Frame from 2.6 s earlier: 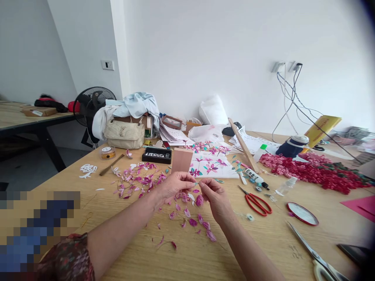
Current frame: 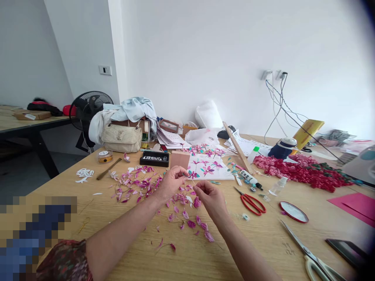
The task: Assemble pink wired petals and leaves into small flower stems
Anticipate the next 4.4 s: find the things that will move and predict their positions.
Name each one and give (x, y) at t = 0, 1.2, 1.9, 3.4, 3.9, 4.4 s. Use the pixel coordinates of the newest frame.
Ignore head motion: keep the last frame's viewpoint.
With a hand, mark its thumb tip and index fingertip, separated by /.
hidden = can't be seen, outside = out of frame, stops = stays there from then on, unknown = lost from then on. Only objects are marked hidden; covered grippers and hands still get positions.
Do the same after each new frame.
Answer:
small teal wired leaf: (190, 180) (203, 185) (202, 183) stops
left hand: (188, 179)/(189, 177) (200, 188)/(202, 189) (203, 183)/(202, 181) (205, 188)/(200, 185) (202, 187)/(198, 184) (202, 189)/(200, 184)
right hand: (193, 186)/(196, 191) (209, 180)/(210, 184) (209, 189)/(205, 180) (203, 185)/(202, 187) stops

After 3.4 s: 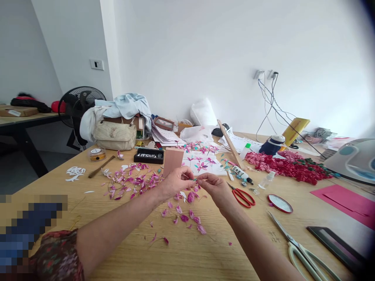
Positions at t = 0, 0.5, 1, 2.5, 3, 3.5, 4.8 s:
small teal wired leaf: (195, 179) (193, 179) (192, 179) (193, 179) (194, 179) (193, 181) (200, 191)
left hand: (198, 183)/(193, 179) (195, 181)/(191, 179) (195, 183)/(193, 178) (195, 181)/(189, 180) (198, 185)/(195, 181) (195, 183)/(190, 181) (200, 194)/(203, 187)
right hand: (196, 179)/(195, 182) (195, 179)/(195, 182) (195, 178)/(196, 181) (196, 180)/(194, 184) (197, 180)/(193, 183) (198, 181)/(198, 186) (195, 191)/(193, 196)

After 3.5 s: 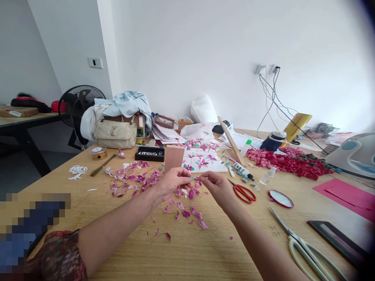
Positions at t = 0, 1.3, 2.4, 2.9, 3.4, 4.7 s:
red-handled scissors: (242, 192) (242, 192) (257, 186) (211, 202) (205, 194) (244, 194)
small teal wired leaf: (194, 178) (201, 188) (190, 167) (189, 163) (188, 168) (204, 188)
left hand: (196, 179)/(191, 178) (201, 191)/(204, 183) (185, 173)/(187, 163) (181, 170)/(188, 157) (185, 176)/(193, 161) (200, 202)/(211, 185)
right hand: (199, 178)/(199, 182) (196, 187)/(194, 193) (253, 184)/(254, 186) (204, 190)/(191, 200) (199, 177)/(189, 191) (242, 191)/(243, 195)

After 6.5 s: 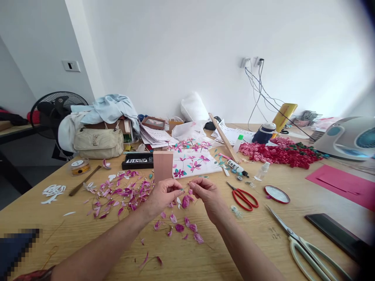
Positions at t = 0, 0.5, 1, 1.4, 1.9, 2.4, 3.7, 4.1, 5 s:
small teal wired leaf: (185, 190) (184, 191) (183, 186) (184, 187) (182, 186) (184, 195) (184, 193) (190, 198) (189, 188)
left hand: (185, 191)/(183, 193) (184, 191)/(181, 192) (181, 188)/(184, 190) (181, 184)/(183, 188) (183, 187)/(179, 192) (185, 194)/(180, 201) (188, 189)/(182, 193) (193, 197)/(185, 202) (192, 187)/(189, 188)
right hand: (190, 183)/(192, 188) (201, 178)/(202, 182) (188, 186)/(188, 184) (191, 182)/(192, 188) (196, 179)/(196, 179) (184, 194)/(187, 201) (184, 193)/(186, 199) (190, 200)/(193, 205) (313, 266)/(308, 258)

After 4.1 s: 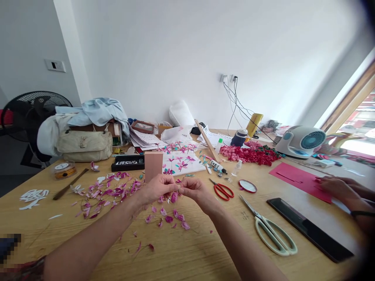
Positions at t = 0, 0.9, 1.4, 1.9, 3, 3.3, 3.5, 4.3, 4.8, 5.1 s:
large white-handled scissors: (264, 223) (261, 221) (260, 217) (223, 225) (216, 219) (215, 220) (215, 220) (259, 225) (262, 224) (264, 223)
small teal wired leaf: (178, 188) (177, 180) (177, 179) (184, 180) (189, 187) (190, 188) (190, 188) (188, 183) (186, 184) (185, 186)
left hand: (180, 187)/(174, 192) (180, 178)/(177, 180) (179, 176)/(177, 180) (183, 177)/(182, 181) (192, 186)/(188, 189) (192, 186)/(189, 190) (192, 186)/(188, 190) (190, 183)/(188, 184) (187, 182)/(187, 181) (187, 186)/(188, 187)
right hand: (178, 189)/(180, 194) (270, 236)/(268, 232) (263, 235)/(253, 226) (232, 250)/(208, 228) (215, 219)/(203, 221) (214, 219)/(204, 223) (212, 220)/(203, 225) (259, 229)/(269, 241) (199, 173)/(197, 175) (193, 167)/(195, 169)

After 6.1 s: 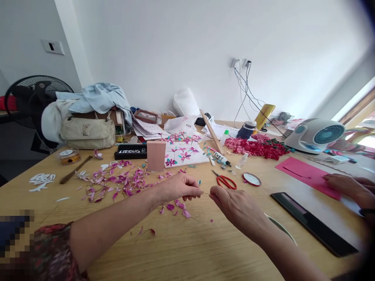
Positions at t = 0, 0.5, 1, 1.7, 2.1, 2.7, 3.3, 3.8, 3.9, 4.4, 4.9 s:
large white-handled scissors: (279, 226) (262, 218) (269, 221) (269, 221) (269, 221) (264, 214) (224, 224) (224, 223) (225, 224) stops
small teal wired leaf: (202, 193) (194, 186) (202, 186) (197, 188) (194, 184) (192, 182) (201, 186) stops
left hand: (206, 193)/(199, 198) (197, 185)/(192, 191) (202, 186)/(200, 192) (195, 186)/(194, 191) (197, 184)/(191, 189) (194, 180)/(190, 187) (200, 184)/(197, 191) stops
right hand: (213, 195)/(215, 201) (263, 224)/(269, 232) (252, 209)/(243, 203) (208, 191)/(206, 196) (224, 192)/(222, 195) (260, 226)/(259, 224) (219, 229)/(209, 229) (219, 224)/(211, 228) (219, 225)/(211, 228) (215, 224)/(214, 235) (218, 227)/(208, 231)

